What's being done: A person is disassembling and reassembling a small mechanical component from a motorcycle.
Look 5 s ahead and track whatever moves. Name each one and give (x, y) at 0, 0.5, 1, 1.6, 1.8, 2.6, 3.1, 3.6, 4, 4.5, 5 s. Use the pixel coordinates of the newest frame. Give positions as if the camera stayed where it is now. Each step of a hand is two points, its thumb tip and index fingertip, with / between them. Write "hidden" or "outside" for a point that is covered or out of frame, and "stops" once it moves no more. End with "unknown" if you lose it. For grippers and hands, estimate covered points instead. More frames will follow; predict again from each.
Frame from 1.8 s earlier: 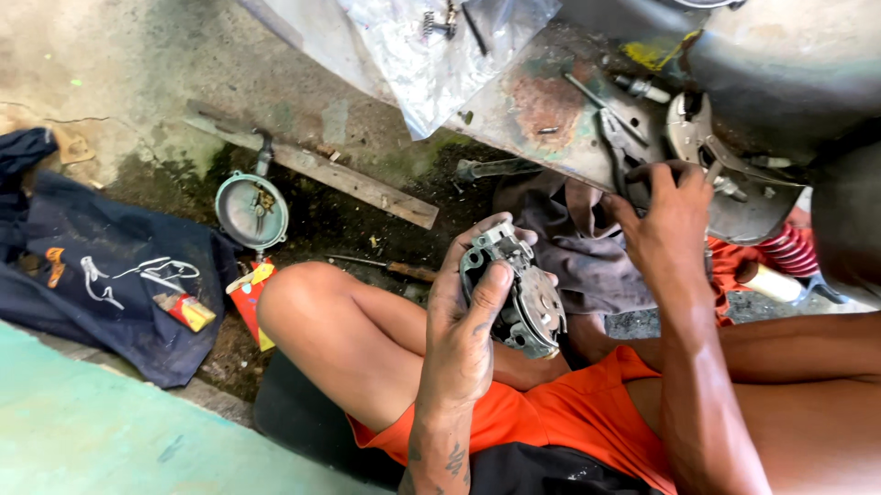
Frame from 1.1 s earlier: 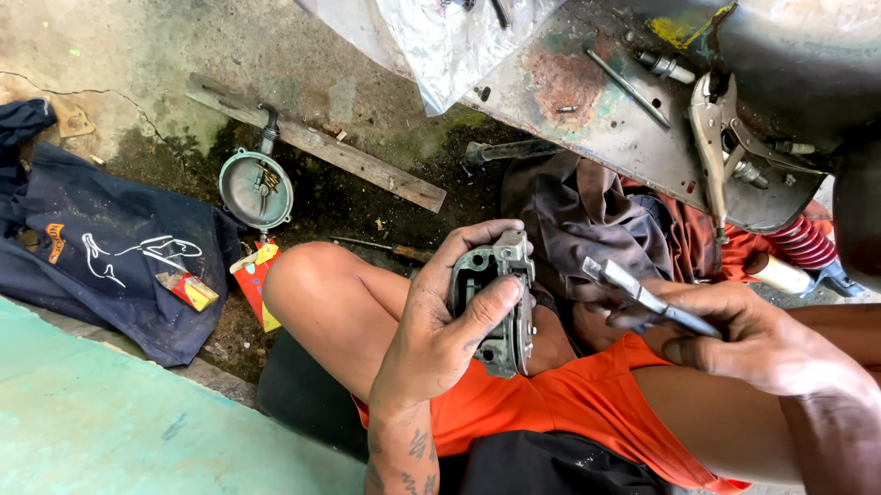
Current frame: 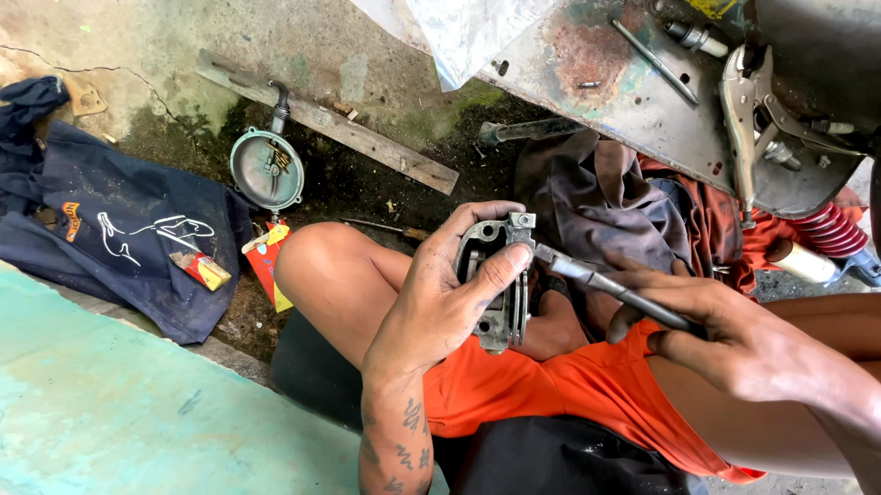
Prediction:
grey metal mechanical component: (498, 281) (506, 287) (508, 291) (514, 304) (518, 310) (494, 293) (499, 292) (498, 296) (501, 295) (506, 301) (510, 303)
dark-handled combination pliers: (608, 285) (608, 286) (609, 295) (614, 310) (615, 317) (635, 325) (595, 327) (592, 308) (581, 309) (574, 312) (574, 313)
left hand: (520, 247)/(526, 214) (531, 258)/(531, 226) (536, 269)/(537, 225) (541, 292)/(550, 236) (543, 296)/(553, 243) (503, 263)/(511, 219) (509, 266)/(504, 217) (515, 272)/(509, 223) (517, 272)/(509, 225) (514, 273)/(515, 231) (514, 275)/(511, 231)
right hand: (656, 334)/(607, 329) (650, 344)/(608, 322) (669, 352)/(612, 337) (696, 363)/(601, 309) (686, 370)/(604, 313) (659, 382)/(625, 364) (629, 373)/(577, 318) (617, 356)/(582, 297) (604, 360)/(566, 305) (596, 357)/(561, 312) (595, 361)/(566, 313)

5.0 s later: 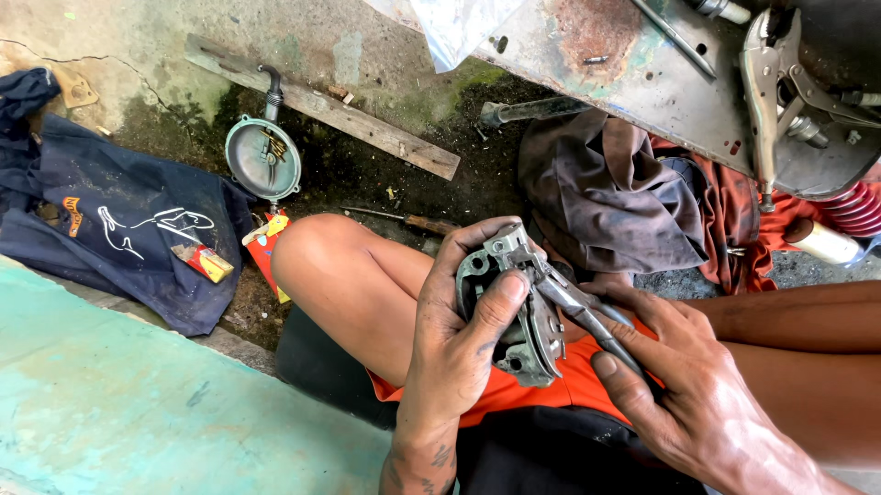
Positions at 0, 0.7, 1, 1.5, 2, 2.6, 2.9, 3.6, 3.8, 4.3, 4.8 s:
grey metal mechanical component: (511, 305) (517, 309) (515, 306) (519, 311) (521, 317) (519, 327) (511, 321) (497, 301) (499, 305) (504, 304) (490, 307)
dark-handled combination pliers: (581, 311) (580, 309) (579, 304) (584, 308) (583, 317) (582, 330) (576, 326) (573, 310) (579, 312) (590, 308) (605, 295)
left hand: (514, 275)/(513, 226) (513, 273)/(518, 231) (508, 268)/(515, 233) (513, 275)/(521, 235) (522, 287)/(522, 242) (520, 298)/(526, 253) (503, 286)/(518, 255) (478, 269)/(492, 244) (481, 273)/(489, 230) (482, 265)/(487, 224) (475, 270)/(486, 233)
right hand: (603, 363)/(573, 310) (601, 361)/(563, 308) (597, 357)/(581, 315) (600, 356)/(583, 311) (601, 369)/(583, 322) (598, 377)/(598, 363) (590, 374)/(605, 383) (586, 347)/(605, 325) (588, 346)/(607, 328) (584, 326)/(599, 310) (602, 332)/(610, 320)

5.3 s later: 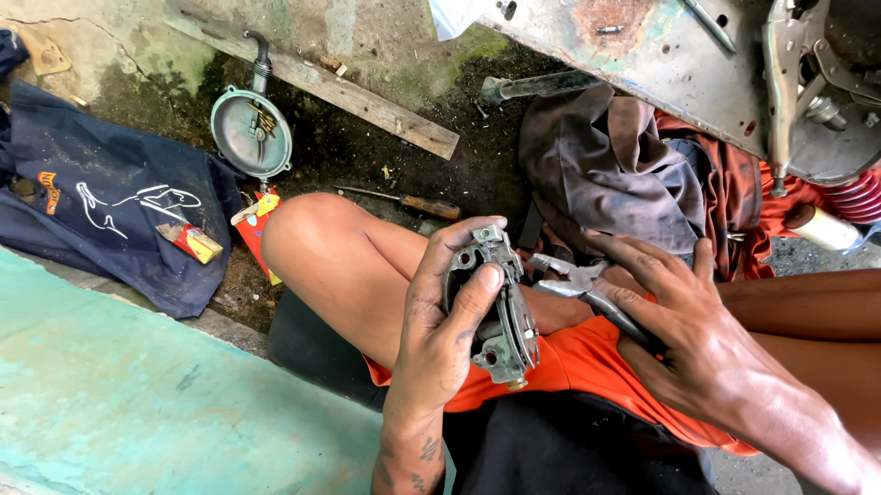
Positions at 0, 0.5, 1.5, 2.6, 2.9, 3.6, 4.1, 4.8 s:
grey metal mechanical component: (493, 305) (502, 312) (514, 331) (509, 325) (508, 329) (499, 324) (478, 347) (480, 339)
dark-handled combination pliers: (595, 293) (581, 302) (575, 331) (564, 329) (564, 333) (601, 299) (599, 295) (606, 294)
left hand: (491, 267)/(502, 225) (501, 276)/(508, 232) (514, 307)/(512, 257) (506, 301)/(501, 260) (503, 307)/(499, 266) (477, 308)/(483, 255) (452, 341)/(482, 295) (468, 345)/(479, 278)
right hand: (626, 332)/(582, 293) (614, 339)/(573, 303) (610, 372)/(573, 332) (597, 374)/(568, 339) (598, 378)/(584, 369) (630, 350)/(599, 344) (625, 339)/(606, 334) (630, 330)/(619, 321)

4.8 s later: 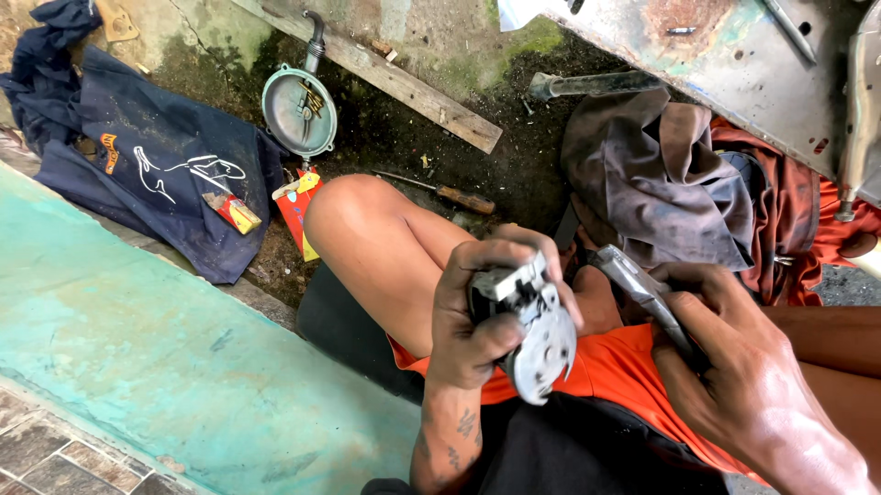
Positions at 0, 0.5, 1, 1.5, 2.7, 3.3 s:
grey metal mechanical component: (526, 323) (523, 308) (527, 303) stops
dark-handled combination pliers: (648, 297) (608, 308) (604, 299) (595, 304) (595, 301) (596, 309)
left hand: (514, 328)/(530, 263) (531, 298)/(522, 237) (534, 288)/(527, 236) (537, 289)/(529, 234) (534, 275)/(528, 229) (541, 287)/(534, 237)
right hand: (670, 336)/(660, 326) (640, 341)/(600, 306) (637, 337)/(596, 291) (625, 340)/(597, 311) (638, 356)/(584, 276) (631, 360)/(594, 279)

